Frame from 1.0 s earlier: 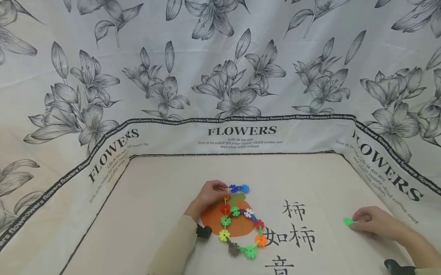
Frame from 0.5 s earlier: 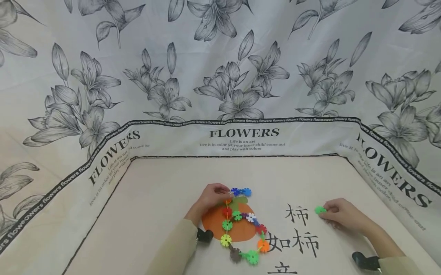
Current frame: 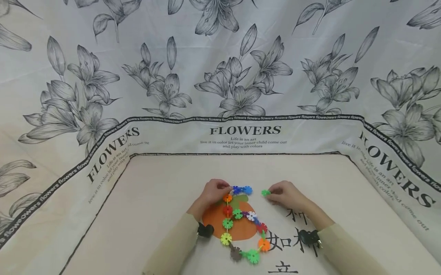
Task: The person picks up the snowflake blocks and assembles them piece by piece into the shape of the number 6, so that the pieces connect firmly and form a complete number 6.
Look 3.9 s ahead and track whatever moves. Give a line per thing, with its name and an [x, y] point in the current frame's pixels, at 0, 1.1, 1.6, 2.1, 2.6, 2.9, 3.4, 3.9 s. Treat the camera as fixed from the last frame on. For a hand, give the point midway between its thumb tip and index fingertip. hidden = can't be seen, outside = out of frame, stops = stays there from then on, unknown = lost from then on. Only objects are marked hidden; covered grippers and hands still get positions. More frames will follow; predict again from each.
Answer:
green snowflake block: [265, 192] [254, 190] stops
right hand: [273, 196] [262, 192] stops

